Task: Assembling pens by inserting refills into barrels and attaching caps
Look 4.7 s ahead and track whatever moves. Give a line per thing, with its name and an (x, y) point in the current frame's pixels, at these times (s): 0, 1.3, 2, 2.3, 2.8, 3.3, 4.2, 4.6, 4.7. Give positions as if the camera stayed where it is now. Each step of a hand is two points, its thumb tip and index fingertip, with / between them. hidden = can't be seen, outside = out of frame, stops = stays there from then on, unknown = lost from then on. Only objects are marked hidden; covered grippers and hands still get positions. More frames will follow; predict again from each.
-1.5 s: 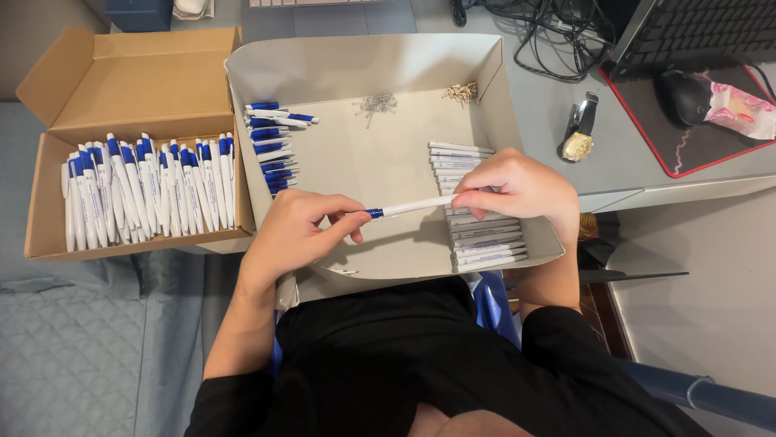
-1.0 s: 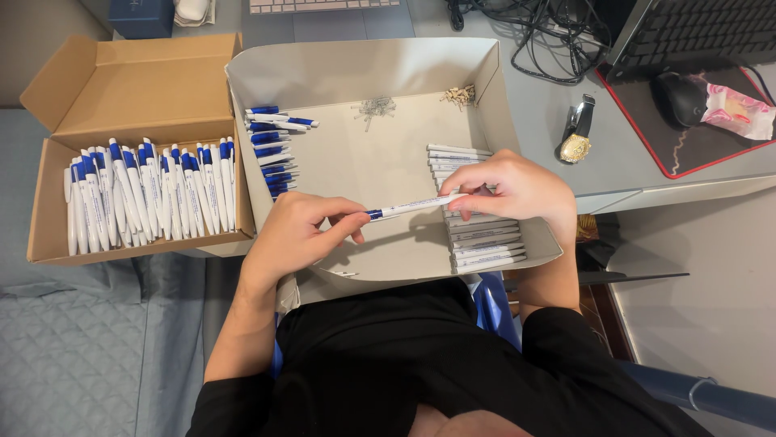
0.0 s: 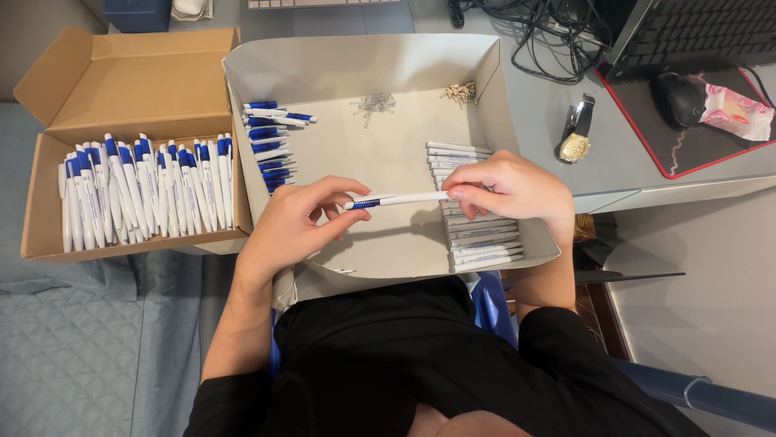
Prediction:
left hand: (356, 214)/(364, 195) (357, 214)/(370, 215) (357, 221)/(363, 199) (361, 222)/(365, 205) (360, 221)/(367, 212) (359, 216)/(366, 220) (364, 217)/(375, 202) stops

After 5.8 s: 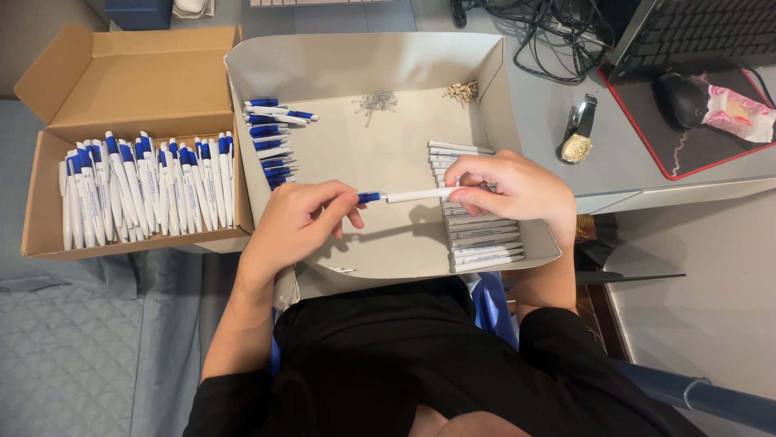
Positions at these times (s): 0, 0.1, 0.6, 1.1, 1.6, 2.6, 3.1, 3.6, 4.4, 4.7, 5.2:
white pen barrel: (426, 194) (426, 192) (441, 159) (445, 176) (477, 157) (438, 181) stops
blue pen cap with white clip: (366, 198) (363, 193) (331, 173) (319, 152) (340, 122) (464, 64) hidden hidden (309, 125) (310, 129) (312, 133)
left hand: (351, 194)/(363, 215) (345, 189)/(361, 209) (317, 168)/(342, 172) (298, 152)/(320, 150) (329, 132)/(342, 128) (451, 61)/(445, 60) (435, 57)/(454, 66) (461, 41)/(459, 29) (290, 121)/(284, 126) (291, 127)/(288, 132) (304, 137)/(299, 124)
right hand: (456, 192)/(448, 192) (458, 190)/(449, 189) (463, 175)/(453, 174) (468, 183)/(462, 185) (479, 180)/(474, 178) (456, 196)/(458, 197) stops

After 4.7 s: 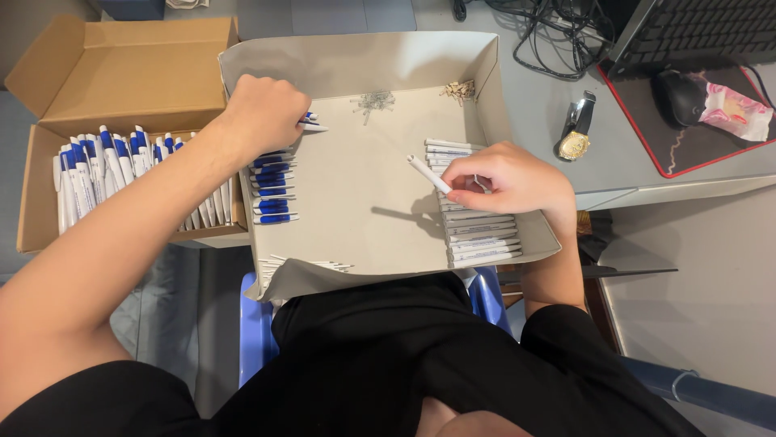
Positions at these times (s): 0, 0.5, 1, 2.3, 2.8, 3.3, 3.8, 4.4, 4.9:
white pen barrel: (433, 177) (433, 176) (432, 176) (431, 196) (420, 212) (410, 210) (402, 214) hidden hidden
blue pen cap with white clip: (306, 123) (307, 127) (302, 116) (289, 118) stops
thin white ink refill: hidden hidden hidden hidden hidden hidden (380, 222) (367, 227) (360, 225)
left hand: (285, 120)/(283, 126) (299, 131)/(294, 118) (276, 111)/(285, 116) (351, 206)/(345, 201) (364, 223)/(363, 219) (365, 225)/(355, 233) (364, 226)/(350, 237) (344, 243)/(319, 253) (322, 241)/(296, 256)
right hand: (450, 195)/(450, 197) (453, 193)/(450, 195) (450, 194)/(451, 197) (452, 203)/(466, 204) (444, 213)/(458, 214) (424, 208)/(407, 205) (399, 212)/(384, 213) (396, 209)/(419, 209) (401, 201)/(431, 204)

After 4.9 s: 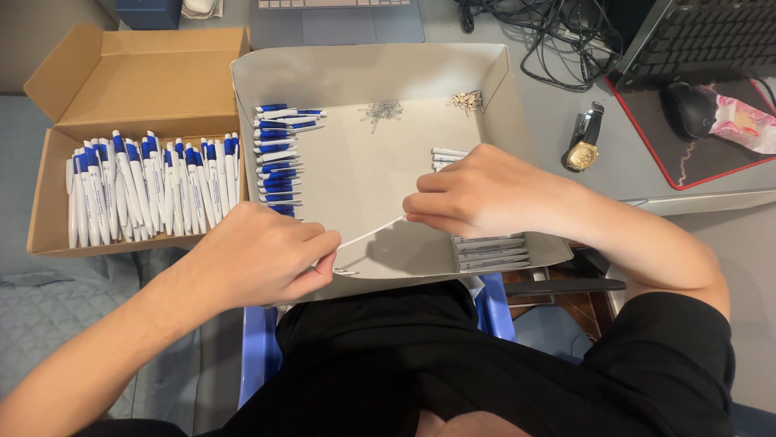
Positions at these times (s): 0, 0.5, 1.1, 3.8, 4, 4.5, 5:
white pen barrel: hidden hidden hidden (413, 108) (420, 135) (457, 181) (459, 202)
thin white ink refill: (367, 233) (367, 231) (350, 241) (311, 261) stops
left hand: (329, 248)/(302, 263) (323, 245)/(303, 253) (306, 239)/(295, 245) outside (218, 426)/(231, 424) (187, 180)/(196, 195) (200, 196)/(194, 199)
right hand: (409, 209)/(438, 213) (414, 210)/(443, 214) (422, 160)/(437, 167) (425, 102)/(413, 107) (428, 131)/(419, 139) (458, 188)/(445, 184) (460, 205)/(454, 204)

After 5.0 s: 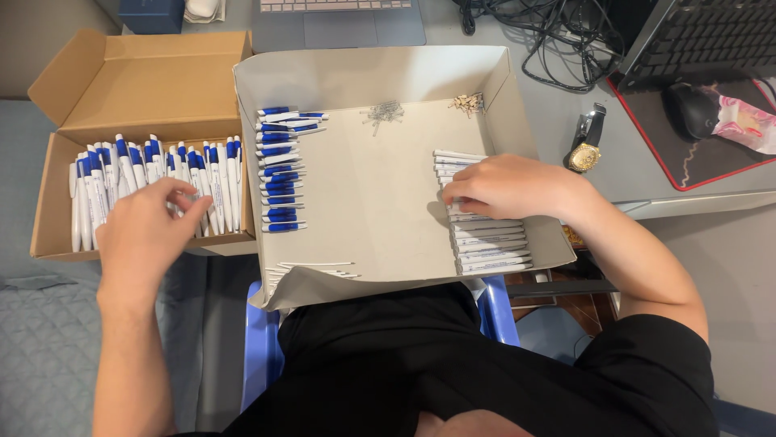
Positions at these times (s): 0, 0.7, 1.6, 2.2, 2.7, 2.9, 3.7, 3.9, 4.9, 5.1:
white pen barrel: (461, 204) (467, 220) hidden hidden hidden hidden hidden hidden hidden hidden
white pen with blue cap: (217, 185) (217, 185) (213, 177) (175, 155) (150, 152) (142, 143) (201, 158) (262, 158) (405, 199) (408, 201)
left hand: (203, 199)/(197, 202) (222, 206)/(211, 225) (211, 201)/(206, 219) (147, 169)/(150, 167) (120, 155)/(118, 157) (103, 145)/(99, 150) (188, 165)/(215, 132) (249, 178)/(255, 121) (369, 212)/(408, 186) (373, 214)/(407, 191)
right hand: (462, 207)/(456, 206) (469, 226)/(466, 220) (583, 280)/(574, 295) (514, 274)/(512, 282) (524, 280)/(521, 288) (532, 273)/(527, 281) (583, 250)/(577, 266) (625, 238)/(614, 242) (450, 205)/(454, 206) (452, 202)/(459, 209)

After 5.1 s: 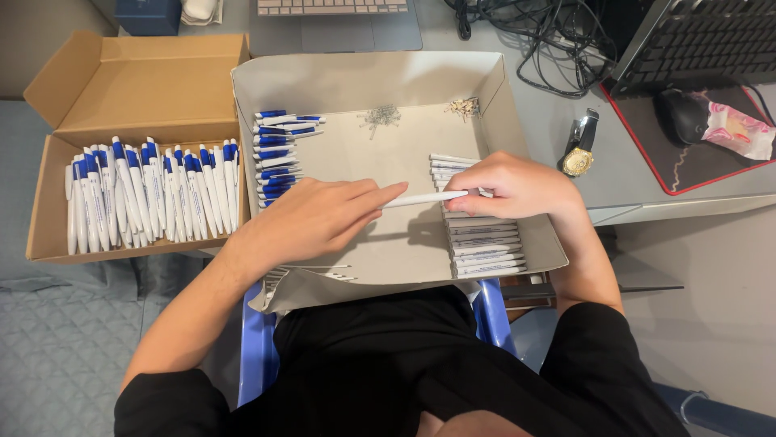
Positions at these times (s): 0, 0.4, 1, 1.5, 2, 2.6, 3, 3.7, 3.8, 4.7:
left hand: (373, 213)/(407, 190) (369, 214)/(391, 196) (349, 219)/(364, 212) (349, 218)/(366, 212) (350, 218)/(365, 209) (353, 220)/(368, 214) (352, 216)/(370, 212) (345, 215)/(360, 203) (340, 209)/(351, 199) (351, 221)/(361, 221)

